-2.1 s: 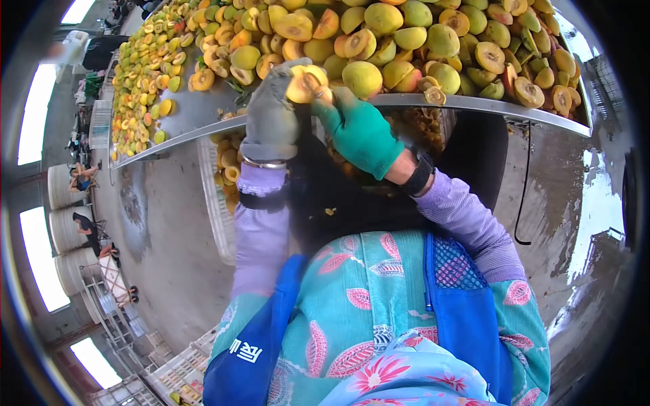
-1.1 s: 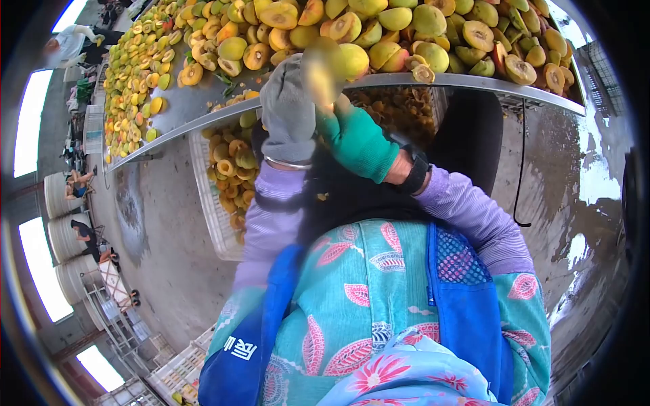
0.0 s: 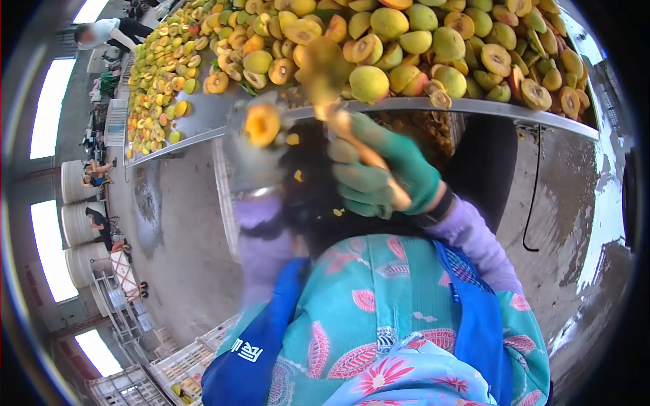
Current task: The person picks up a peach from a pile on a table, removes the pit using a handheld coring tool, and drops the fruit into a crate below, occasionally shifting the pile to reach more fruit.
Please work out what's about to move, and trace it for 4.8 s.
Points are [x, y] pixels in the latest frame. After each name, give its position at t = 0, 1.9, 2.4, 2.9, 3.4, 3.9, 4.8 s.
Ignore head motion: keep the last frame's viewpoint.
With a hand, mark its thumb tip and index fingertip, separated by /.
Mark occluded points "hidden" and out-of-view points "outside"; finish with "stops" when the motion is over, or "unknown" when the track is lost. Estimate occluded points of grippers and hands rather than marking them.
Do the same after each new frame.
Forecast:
wooden-handled coring tool: [361, 150] [355, 115] [344, 143] [372, 140] [323, 98] [338, 113] [351, 161]
yellow-orange peach half: hidden [346, 103] [330, 87] hidden hidden hidden hidden
yellow-orange peach half: hidden hidden hidden hidden [314, 87] [331, 94] [352, 101]
left hand: [270, 110]/[271, 98] [339, 88]/[345, 80] [311, 56]/[338, 67] [311, 54]/[295, 50] [286, 70]/[307, 64] [311, 77]/[316, 69] [356, 90]/[363, 88]
right hand: [355, 118]/[357, 160] [348, 122]/[356, 127] [329, 101]/[323, 131] [366, 104]/[357, 130] [316, 110]/[337, 108] [327, 121]/[342, 123] [345, 113]/[334, 145]

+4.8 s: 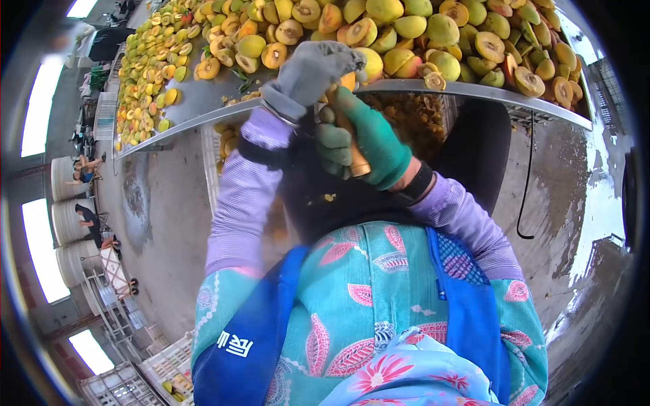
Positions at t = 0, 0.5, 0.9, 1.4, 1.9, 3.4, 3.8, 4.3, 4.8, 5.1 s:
wooden-handled coring tool: [346, 134] [376, 120] [370, 106] [315, 98] [332, 100] [315, 128] [316, 124] [328, 116] [343, 153] [339, 153]
yellow-orange peach half: [346, 79] [238, 125] hidden hidden hidden hidden hidden hidden hidden hidden
green-skinned peach half: [251, 47] [251, 47] [251, 40] [306, 88] [326, 88] [303, 109] [303, 108] [315, 102] [350, 87] [339, 103]
left hand: [350, 69]/[358, 67] [221, 110]/[240, 104] [286, 54]/[273, 41] [285, 71]/[308, 70] [315, 79]/[319, 68] [269, 92]/[306, 81] [278, 93]/[307, 84] [288, 87]/[316, 80] [340, 74]/[348, 71] [345, 87]/[358, 98]
right hand: [340, 86]/[328, 118] [380, 88]/[373, 118] [363, 80]/[357, 109] [310, 108]/[325, 112] [325, 110]/[327, 119] [307, 141]/[316, 135] [311, 139]/[324, 133] [322, 128]/[333, 128] [330, 103]/[314, 125] [327, 113]/[320, 142]

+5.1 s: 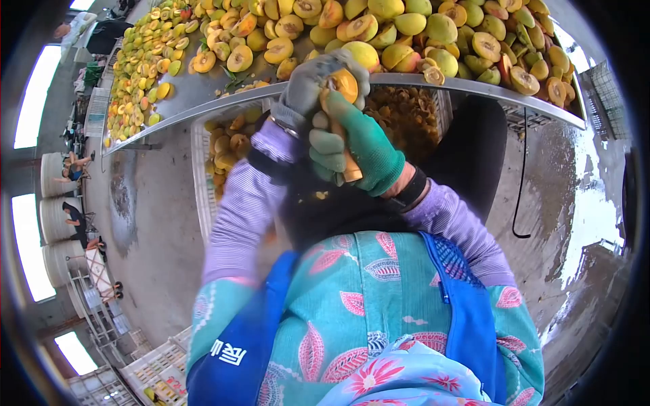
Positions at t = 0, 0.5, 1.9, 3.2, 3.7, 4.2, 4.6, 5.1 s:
wooden-handled coring tool: [340, 137] [361, 160] [312, 73] [351, 130] [358, 131] [351, 127] [367, 111] [315, 75]
yellow peach half: [278, 50] [278, 50] [288, 60] [358, 68] [362, 80] [235, 114] hidden hidden
pale yellow peach half: [240, 58] [240, 58] [240, 58] [240, 58] [240, 58] [240, 58] [242, 55] [302, 62]
left hand: [349, 69]/[361, 82] [265, 82]/[253, 82] [291, 54]/[300, 41] [346, 48]/[350, 38] [371, 63]/[382, 61] [221, 94]/[244, 90] [248, 53]/[230, 44] [270, 48]/[298, 44]
right hand: [329, 95]/[320, 124] [350, 129]/[348, 149] [308, 86]/[327, 88] [350, 78]/[329, 102] [353, 85]/[339, 117] [345, 94]/[344, 124] [356, 77]/[349, 105] [307, 83]/[323, 92]

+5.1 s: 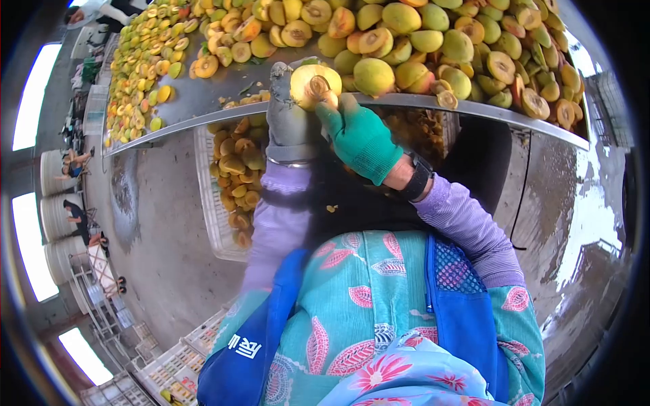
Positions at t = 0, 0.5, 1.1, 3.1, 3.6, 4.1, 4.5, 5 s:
wooden-handled coring tool: [328, 98] [342, 97] [371, 148] [350, 91] [360, 113] [369, 151] [405, 148] [404, 127]
pale yellow peach half: [315, 86] [335, 84] [368, 94] hidden hidden hidden hidden hidden
yellow peach half: hidden hidden hidden [337, 81] [355, 95] [377, 88] [254, 117] hidden
left hand: [280, 70]/[309, 63] [297, 65]/[331, 62] [376, 75]/[376, 75] [340, 73]/[345, 55] [358, 82]/[361, 68] [393, 71]/[385, 66] [279, 106]/[288, 102] [336, 74]/[332, 47]
right hand: [320, 109]/[336, 116] [337, 103]/[346, 114] [363, 100]/[351, 134] [344, 101]/[360, 106] [351, 117]/[351, 127] [366, 99]/[349, 131] [399, 112]/[400, 147] [396, 88]/[388, 117]

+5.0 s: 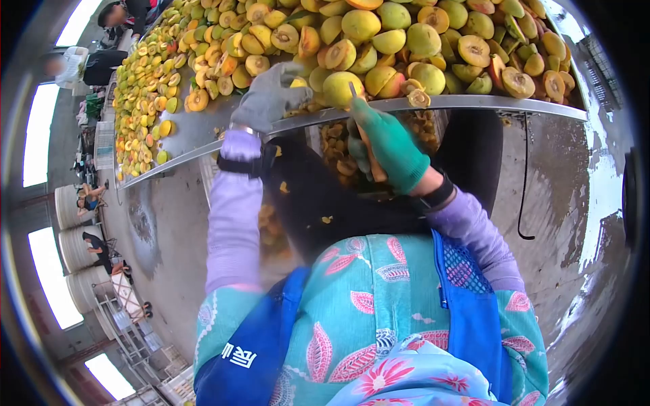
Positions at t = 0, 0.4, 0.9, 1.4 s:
wooden-handled coring tool: [368, 137] [348, 123] [333, 130] [327, 134]
yellow-green peach half: [299, 89] [312, 119] [312, 129] [313, 127]
left hand: [307, 95]/[300, 69] [331, 138]/[317, 92] [318, 116]/[316, 99] [294, 103]/[313, 98]
right hand: [353, 101]/[352, 131] [328, 110]/[333, 126] [329, 142]/[344, 144] [317, 141]/[323, 147]

